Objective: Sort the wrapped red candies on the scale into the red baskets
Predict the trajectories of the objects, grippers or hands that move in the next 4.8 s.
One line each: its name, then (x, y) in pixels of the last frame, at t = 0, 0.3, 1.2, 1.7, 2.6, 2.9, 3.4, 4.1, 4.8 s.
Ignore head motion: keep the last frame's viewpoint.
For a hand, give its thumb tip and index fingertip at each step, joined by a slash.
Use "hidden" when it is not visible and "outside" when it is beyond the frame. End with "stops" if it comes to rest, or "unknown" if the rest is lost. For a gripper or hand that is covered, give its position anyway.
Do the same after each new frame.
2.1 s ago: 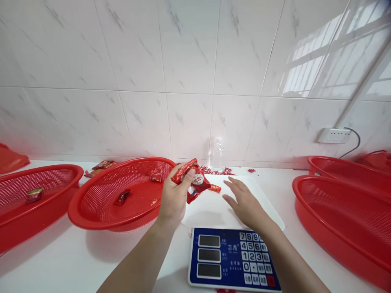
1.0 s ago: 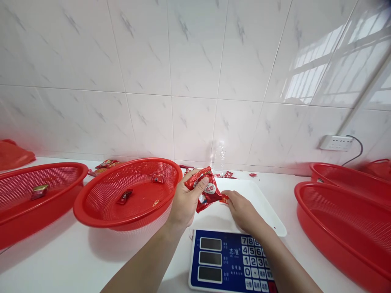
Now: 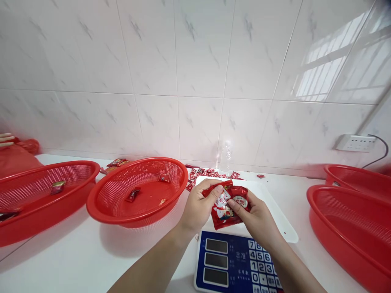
large red packet with cartoon couple: (224, 210) (231, 217) (231, 215) (240, 211) (235, 218) stops
orange-red candy with gold lettering: hidden hidden (259, 208) (248, 193) (242, 196) (239, 200) (242, 204) (241, 203) (237, 195)
small red candy with printed emblem: (164, 177) (164, 177) (164, 177) hidden hidden hidden (192, 163) (232, 187) (232, 187)
narrow red and black candy: (133, 194) (133, 194) (133, 194) hidden hidden hidden hidden (230, 224) hidden
left hand: (223, 187)/(228, 182) (231, 196)/(234, 189) (227, 193)/(234, 193) (178, 177)/(180, 176) (168, 188)/(171, 180) (160, 196)/(166, 188) (196, 175)/(197, 164) (222, 216)/(228, 206) (235, 203)/(239, 194)
right hand: (230, 199)/(227, 194) (237, 197)/(234, 192) (247, 201)/(244, 194) (244, 195)/(241, 193) (244, 199)/(235, 194) (246, 205)/(234, 195) (252, 210)/(238, 197) (252, 208)/(236, 198) (240, 196)/(235, 183)

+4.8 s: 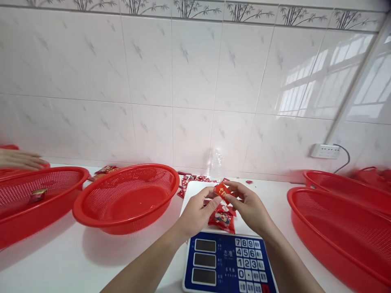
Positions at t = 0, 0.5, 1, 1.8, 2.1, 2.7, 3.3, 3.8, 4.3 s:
orange-red candy with gold lettering: (222, 192) (214, 194) (210, 192) (210, 188) (219, 193) (219, 194) (224, 197) stops
left hand: (221, 198)/(224, 192) (217, 195)/(221, 198) (216, 192)/(213, 202) (215, 192)/(218, 196) (225, 204)/(225, 205) (223, 199)/(218, 205) (224, 203)/(218, 212) (218, 193)/(214, 205) (218, 193)/(218, 199)
right hand: (226, 193)/(222, 183) (218, 202)/(219, 211) (215, 205)/(212, 215) (216, 196)/(217, 208) (219, 192)/(224, 206) (224, 191)/(226, 202) (220, 193)/(223, 210) (221, 193)/(223, 209) (221, 194)/(221, 206)

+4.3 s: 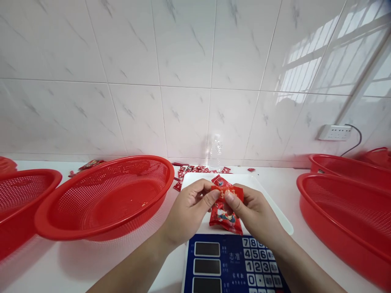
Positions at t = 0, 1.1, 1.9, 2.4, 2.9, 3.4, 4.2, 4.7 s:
orange-red candy with gold lettering: (230, 194) (229, 193) (235, 201) (240, 200) (245, 204) (246, 202) (244, 201) (228, 204)
left hand: (221, 192)/(221, 200) (223, 194)/(223, 200) (229, 202)/(232, 206) (229, 201)/(232, 201) (231, 209)/(235, 204) (232, 204)/(234, 204) (226, 200)/(227, 204) (234, 209)/(232, 225)
right hand: (225, 193)/(225, 208) (225, 190)/(230, 204) (221, 205)/(226, 218) (223, 200)/(234, 217) (228, 202)/(242, 223) (229, 200)/(237, 222) (228, 202)/(231, 225) (231, 201)/(233, 223)

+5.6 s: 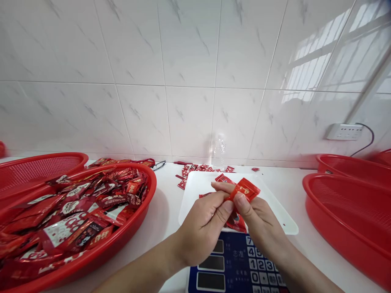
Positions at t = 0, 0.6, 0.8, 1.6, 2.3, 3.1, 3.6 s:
orange-red candy with gold lettering: (244, 192) (250, 199) (254, 205) (253, 205) (254, 208) (257, 205) (254, 207)
left hand: (234, 202)/(239, 217) (238, 215)/(235, 235) (241, 218)/(236, 237) (243, 218)/(242, 241) (240, 219)/(236, 240) (243, 223)/(229, 232) (239, 208)/(227, 223)
right hand: (234, 195)/(213, 187) (237, 205)/(240, 227) (236, 206)/(244, 230) (240, 210)/(235, 239) (239, 205)/(237, 236) (245, 199)/(241, 231) (244, 200)/(243, 229)

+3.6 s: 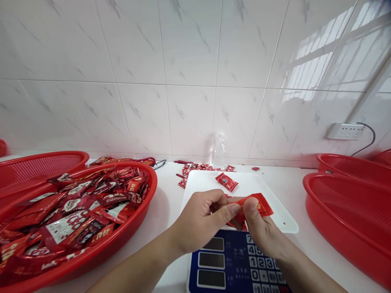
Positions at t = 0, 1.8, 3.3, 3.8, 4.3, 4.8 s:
left hand: (240, 205)/(227, 221) (207, 202)/(216, 201) (213, 205)/(220, 185) (131, 217)/(141, 195) (135, 202)/(134, 198) (198, 181)/(193, 174)
right hand: (245, 198)/(243, 227) (343, 201)/(347, 192) unknown

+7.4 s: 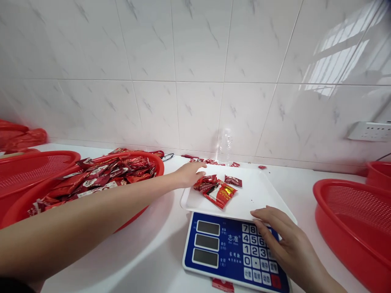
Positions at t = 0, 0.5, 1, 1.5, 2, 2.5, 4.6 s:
large red and yellow packet: (221, 194) (237, 203) (240, 202) (245, 200) (248, 201) (248, 201) hidden
small orange-red candy: hidden hidden (232, 184) (231, 184) (230, 173) (224, 194) (224, 194)
small red wrapped candy: (206, 180) (231, 184) (229, 183) (226, 182) (224, 182) (224, 182) hidden
left hand: (207, 174)/(208, 168) (242, 193)/(242, 178) (237, 192)/(234, 179) (234, 190)/(236, 185) (232, 167)/(230, 171) (220, 167)/(221, 160) (178, 159)/(188, 155)
right hand: (258, 226)/(251, 216) (256, 226)/(249, 214) (249, 227)/(243, 207) (253, 221)/(250, 203) (252, 222)/(248, 203) (250, 221)/(248, 198) unknown

